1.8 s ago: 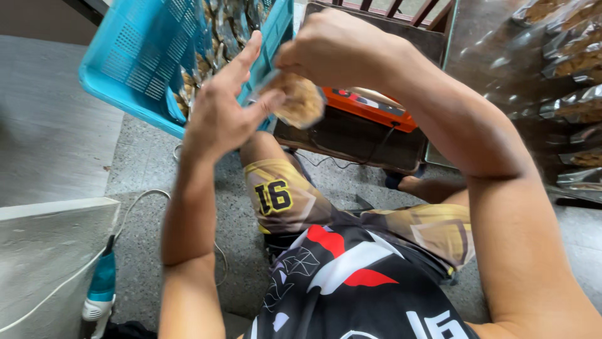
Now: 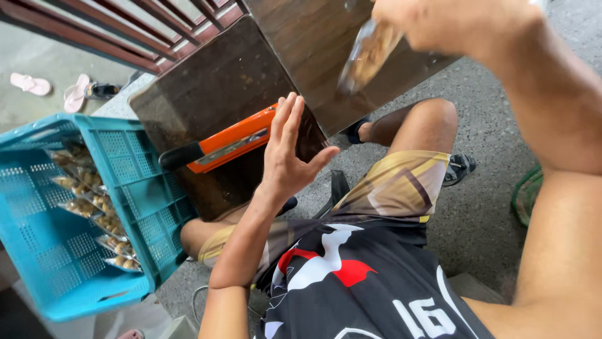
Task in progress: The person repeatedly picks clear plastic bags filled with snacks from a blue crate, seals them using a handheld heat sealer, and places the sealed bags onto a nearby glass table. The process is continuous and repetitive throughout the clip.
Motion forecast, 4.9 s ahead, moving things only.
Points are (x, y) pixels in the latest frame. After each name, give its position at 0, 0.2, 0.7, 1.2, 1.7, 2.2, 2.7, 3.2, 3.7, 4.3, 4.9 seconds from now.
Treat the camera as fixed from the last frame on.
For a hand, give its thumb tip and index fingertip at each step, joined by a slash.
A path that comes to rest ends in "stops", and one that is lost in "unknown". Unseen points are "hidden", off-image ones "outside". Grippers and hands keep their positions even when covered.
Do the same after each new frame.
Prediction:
orange heat sealer: (230, 139) (230, 139) (235, 141) (231, 155) (234, 151) (241, 149) (245, 145) (242, 148) (227, 138) (237, 137) (246, 137)
clear snack bag: (370, 55) (309, 164) (261, 183) (260, 182) (256, 183) (252, 187) (252, 189) (253, 188) (237, 218) (96, 312) (57, 268)
left hand: (333, 151)/(296, 101) (314, 183)/(280, 135) (254, 190)/(256, 174) (247, 181)/(252, 167) (243, 183)/(250, 169) (240, 188)/(247, 172) (240, 190)/(248, 173) (239, 189)/(247, 174) (228, 231)/(230, 206) (80, 327)/(39, 314) (24, 275)/(31, 273)
right hand: (394, 43)/(386, 42) (325, 120)/(318, 118) (231, 137)/(194, 136) (216, 160)/(190, 163) (221, 163)/(192, 161) (218, 159)/(195, 162) (215, 159)/(198, 162) (212, 163)/(194, 166) (212, 154)/(192, 141) (78, 296)/(70, 296) (70, 288)/(39, 287)

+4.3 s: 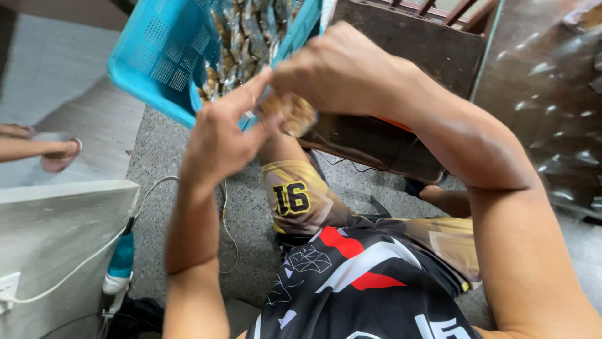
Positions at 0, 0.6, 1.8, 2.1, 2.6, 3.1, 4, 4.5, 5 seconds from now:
orange heat sealer: (398, 108) (404, 115) (404, 115) (404, 115) (404, 115) (385, 94) (395, 104) (391, 102) (389, 101)
clear snack bag: (287, 111) (183, 42) hidden hidden hidden hidden hidden hidden hidden
clear snack bag: hidden hidden hidden hidden outside (404, 166) (389, 128) stops
left hand: (266, 107)/(258, 66) (164, 19)/(166, 24) unknown
right hand: (296, 87)/(291, 80) (295, 76)/(279, 50) outside outside outside (449, 120)/(443, 88) (395, 90)/(374, 68) stops

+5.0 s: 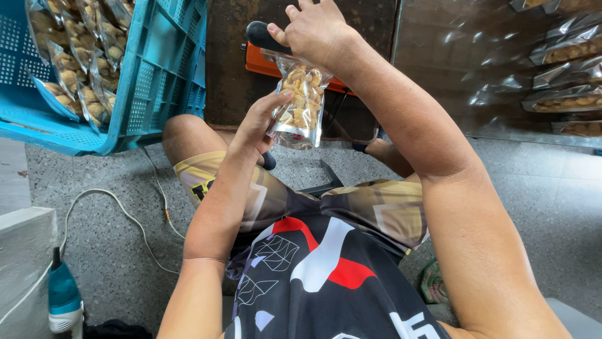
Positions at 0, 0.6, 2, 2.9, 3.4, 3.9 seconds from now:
right hand: (303, 54)/(273, 24) (310, 40)/(267, 23) (163, 78)/(119, 41) (352, 68)/(351, 11) outside outside

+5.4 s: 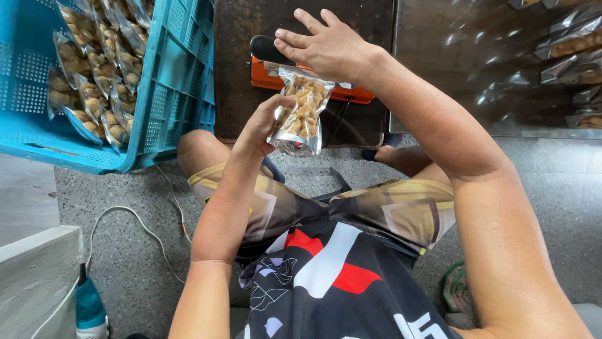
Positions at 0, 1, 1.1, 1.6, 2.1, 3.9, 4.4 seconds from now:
orange heat sealer: (312, 75) (306, 75) (306, 75) (313, 69) (305, 69) (297, 73) (297, 73)
clear snack bag: (302, 111) (302, 112) (302, 112) (301, 119) (295, 149) (0, 78) (76, 117)
left hand: (291, 99)/(308, 98) (291, 99)/(307, 98) (291, 99)/(306, 99) (292, 114)/(307, 113) (278, 144)/(300, 142) outside (73, 103)/(61, 106)
right hand: (299, 66)/(277, 41) (298, 66)/(278, 42) (298, 67)/(278, 42) (315, 57)/(284, 37) (337, 79)/(329, 63) (181, 92)/(150, 72) (245, 99)/(221, 78)

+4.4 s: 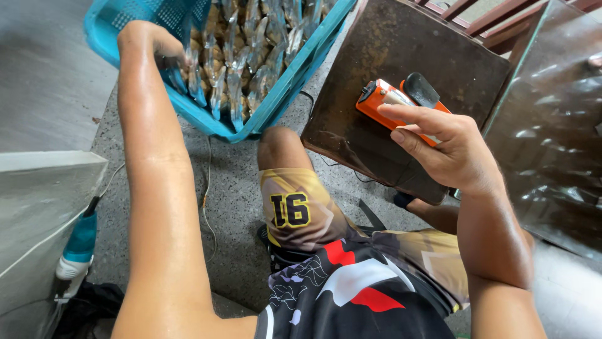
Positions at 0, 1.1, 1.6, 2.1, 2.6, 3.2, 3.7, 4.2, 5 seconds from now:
orange heat sealer: (400, 108) (400, 108) (400, 108) (400, 108) (408, 121) (404, 120) (407, 121) (402, 121) (394, 121)
clear snack bag: hidden hidden outside (536, 235) (393, 165) (398, 160) (396, 158) (400, 159) (401, 159)
left hand: (182, 59)/(168, 56) outside outside (517, 256)/(536, 203) (391, 172)/(389, 164) (402, 157)/(396, 153) (400, 153)/(397, 152) (405, 153)/(399, 152) (405, 151)/(404, 150)
right hand: (397, 133)/(389, 108) outside outside (590, 218)/(578, 201) (458, 138)/(445, 97) (424, 110)/(401, 87) (425, 109)/(402, 89) unknown

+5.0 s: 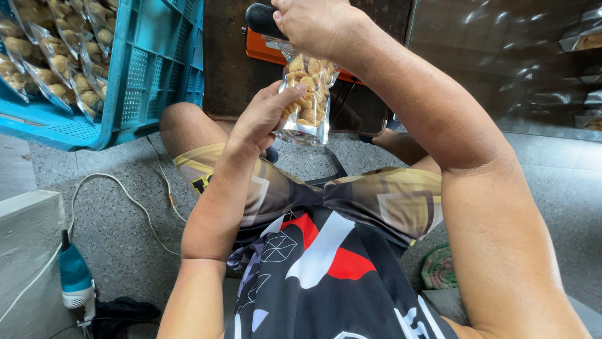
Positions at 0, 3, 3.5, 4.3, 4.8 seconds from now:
orange heat sealer: (303, 51) (330, 44) (330, 44) (330, 44) (314, 48)
clear snack bag: hidden hidden hidden (406, 104) (299, 90)
right hand: (276, 21)/(282, 14) outside unknown

